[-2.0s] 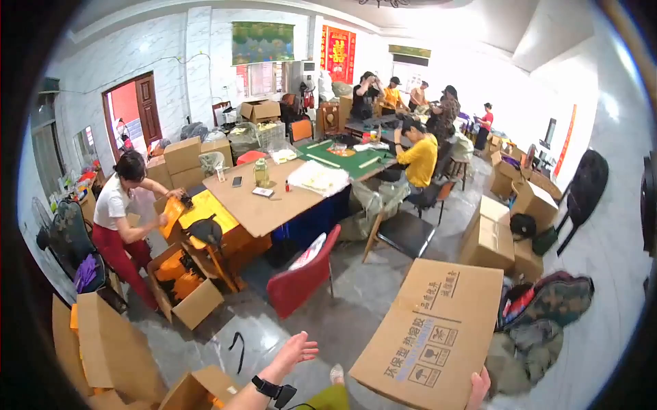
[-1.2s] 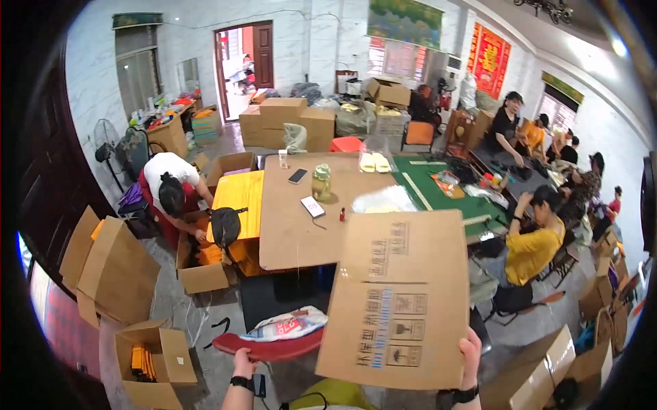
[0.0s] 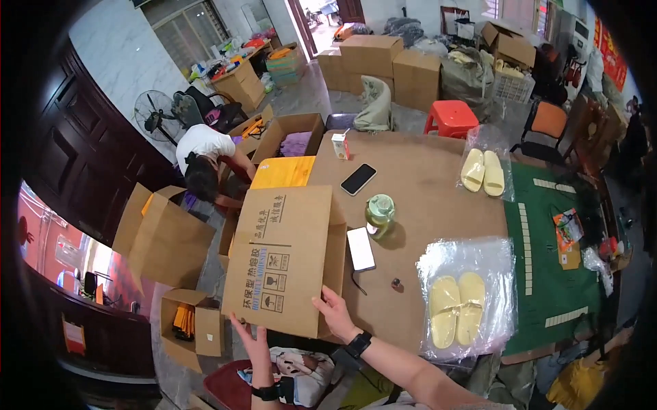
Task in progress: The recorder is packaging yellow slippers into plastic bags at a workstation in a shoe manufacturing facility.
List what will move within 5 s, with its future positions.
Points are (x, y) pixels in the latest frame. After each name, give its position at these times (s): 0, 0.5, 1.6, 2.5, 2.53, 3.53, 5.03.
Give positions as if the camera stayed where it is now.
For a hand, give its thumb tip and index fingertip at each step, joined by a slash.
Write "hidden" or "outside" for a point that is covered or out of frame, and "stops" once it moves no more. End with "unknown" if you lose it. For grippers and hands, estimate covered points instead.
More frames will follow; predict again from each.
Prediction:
printed cardboard box: (285, 258) (299, 225) (300, 224) hidden hidden (301, 221) (300, 220)
phone with lit white screen: (360, 249) (360, 249) (353, 255) (329, 250) stops
green water bottle: (380, 216) (380, 216) (380, 216) (382, 216) (382, 216) (365, 207) (363, 199)
small red bottle: (396, 284) (396, 284) (396, 284) hidden hidden hidden (348, 231)
left hand: (260, 324)/(231, 310) (297, 295)/(267, 272) (286, 296)/(264, 269) unknown
right hand: (313, 298)/(310, 283) (312, 268)/(312, 252) (346, 280)/(366, 262) (371, 232)/(399, 211) (371, 232)/(398, 211) (351, 217)/(375, 212) (356, 242)/(360, 227)

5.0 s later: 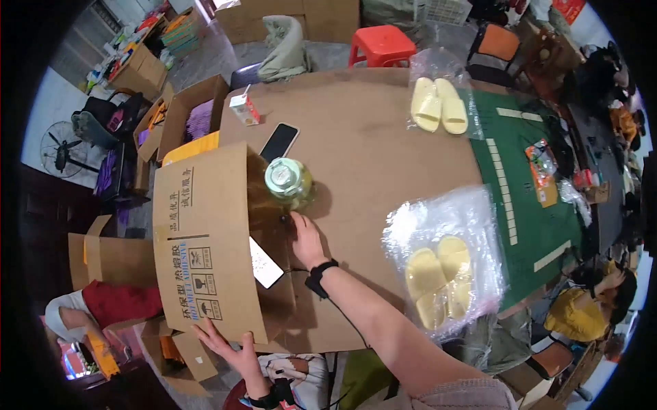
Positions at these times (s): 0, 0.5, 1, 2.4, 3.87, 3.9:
printed cardboard box: (216, 246) (224, 246) (224, 246) (207, 251) (339, 339) (343, 336)
phone with lit white screen: (264, 263) (264, 263) (264, 263) (274, 254) hidden hidden
bagged pair of yellow slippers: (439, 281) (447, 285) (442, 281) (444, 283) (470, 279) (482, 276)
left hand: (245, 331)/(207, 316) (265, 344)/(234, 339) (390, 304)/(389, 303) (255, 323)/(269, 322) outside outside
right hand: (301, 231)/(299, 211) (484, 301)/(485, 298) (491, 272)/(498, 264) (286, 275)/(295, 243) (467, 283)/(470, 285) (480, 280)/(482, 282)

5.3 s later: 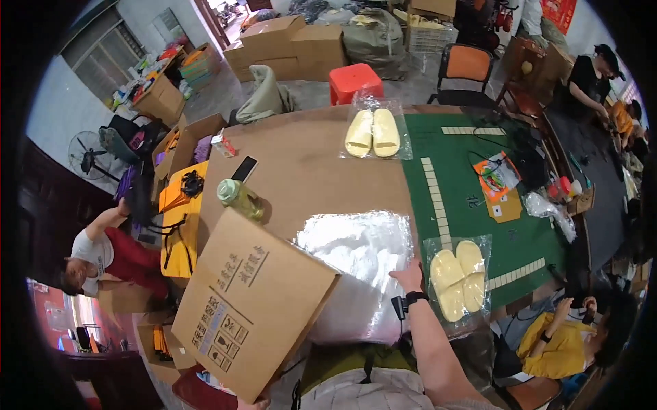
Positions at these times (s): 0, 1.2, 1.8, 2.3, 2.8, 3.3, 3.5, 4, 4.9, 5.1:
printed cardboard box: (255, 302) (335, 262) (330, 268) hidden hidden hidden hidden hidden hidden hidden
stack of clear plastic bags: (357, 273) (442, 280) (486, 309) (337, 253) (311, 272) (253, 254) (318, 269) (350, 256) (362, 264) (383, 267)
black waist bag: (165, 269) (165, 269) (165, 269) (165, 269) (165, 269) (165, 269) (165, 269) (165, 269) (191, 244) (200, 239)
left hand: (265, 397)/(260, 386) (300, 328)/(302, 326) (279, 321)/(271, 280) (310, 329)/(289, 297) (274, 309)/(273, 284) (238, 298)/(264, 284) (243, 271)/(276, 263) (293, 266)/(292, 254) (211, 251)/(198, 260) (212, 255)/(210, 250)
right hand: (388, 273)/(402, 265) (482, 286)/(479, 278) (524, 322)/(540, 291) (485, 282)/(471, 262) (365, 259)/(361, 247) (309, 237)/(301, 233) (375, 253)/(372, 242) (398, 243)/(411, 218) (419, 283)/(436, 276) (435, 288)/(450, 282)

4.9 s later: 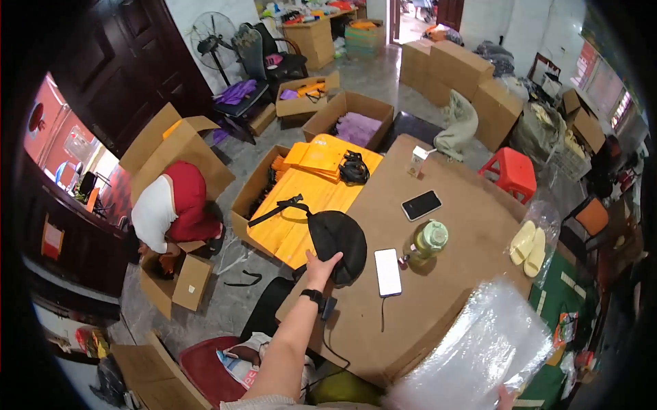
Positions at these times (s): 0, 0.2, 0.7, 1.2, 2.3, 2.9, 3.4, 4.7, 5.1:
phone with lit white screen: (387, 272) (387, 272) (387, 272) (387, 272) (389, 264) (386, 262) hidden (362, 254) (362, 254)
small red bottle: (402, 262) (402, 262) (402, 262) (402, 262) (402, 262) (402, 262) (402, 262) (353, 238) (349, 236)
stack of clear plastic bags: (477, 354) (483, 362) (477, 362) (473, 356) (464, 366) (469, 345) (469, 346) (459, 357) (463, 361)
black waist bag: (338, 245) (342, 241) (329, 232) (311, 208) (352, 126) stops
left hand: (339, 255)/(309, 249) (327, 253)/(325, 244) (311, 241)/(314, 232) (291, 206)/(298, 198) (391, 280)/(365, 253) (381, 281)/(360, 259) (346, 286)/(330, 266) (357, 241)/(353, 236) (353, 242)/(347, 234)
right hand: (502, 385)/(507, 383) (502, 391)/(507, 390) (494, 396)/(498, 396) (488, 389)/(489, 389) (484, 395)/(490, 391) (477, 385)/(484, 376) (478, 384)/(485, 375) (485, 392)/(489, 392) (485, 397)/(489, 394)

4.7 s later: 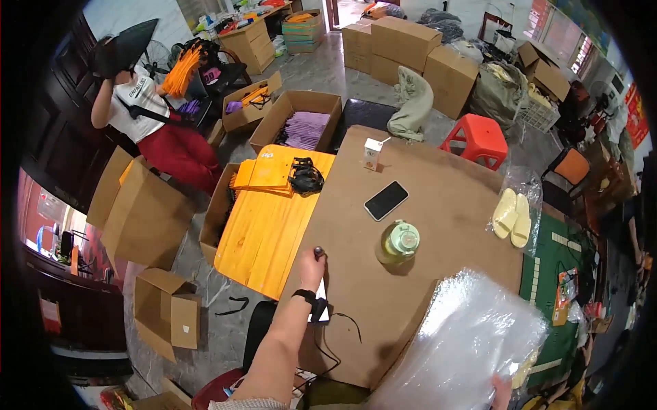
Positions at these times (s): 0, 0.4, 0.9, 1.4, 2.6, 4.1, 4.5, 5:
phone with lit white screen: (320, 301) (320, 301) (320, 301) (320, 301) (320, 301) (313, 282) (309, 277) (309, 277)
green water bottle: (398, 243) (398, 243) (398, 243) (385, 231) (325, 220) stops
stack of clear plastic bags: (462, 346) (467, 348) (468, 347) (466, 338) (462, 354) (439, 336) (444, 337) (439, 329)
left hand: (325, 255)/(320, 250) (321, 256)/(313, 249) (419, 264)/(409, 222) (393, 243)/(387, 219) (328, 231)/(320, 201) (331, 305)/(311, 288) (375, 354)/(367, 330) (378, 359)/(370, 341)
right hand: (496, 377)/(501, 373) (498, 379)/(502, 374) (492, 380)/(502, 371) (494, 374)/(496, 372) (494, 378)/(503, 371) (482, 356)/(491, 344) (480, 346)/(492, 323) (515, 355)/(522, 353)

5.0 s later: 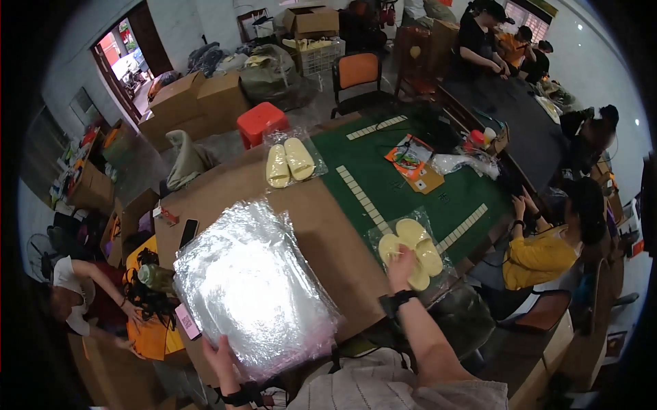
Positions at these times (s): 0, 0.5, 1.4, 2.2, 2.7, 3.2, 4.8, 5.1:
bagged pair of yellow slippers: (411, 254) (409, 250) (241, 283) (267, 294) (245, 313) (256, 299) (269, 285) (280, 290)
stack of clear plastic bags: (255, 292) (266, 277) (259, 293) (262, 295) (239, 313) (255, 300) (266, 296) (276, 298)
left hand: (222, 339)/(211, 331) (233, 337)/(222, 327) (240, 328)/(230, 320) (236, 327)/(231, 321) (217, 321)/(203, 296) (231, 326)/(195, 307) (227, 314)/(208, 302) (232, 316)/(220, 306)
right hand: (383, 255)/(391, 246) (407, 254)/(410, 253) (248, 286)/(255, 277) (320, 296)/(333, 267) (265, 311)/(262, 294) (311, 293)/(312, 269) (298, 249)/(308, 240) (315, 255)/(325, 242)

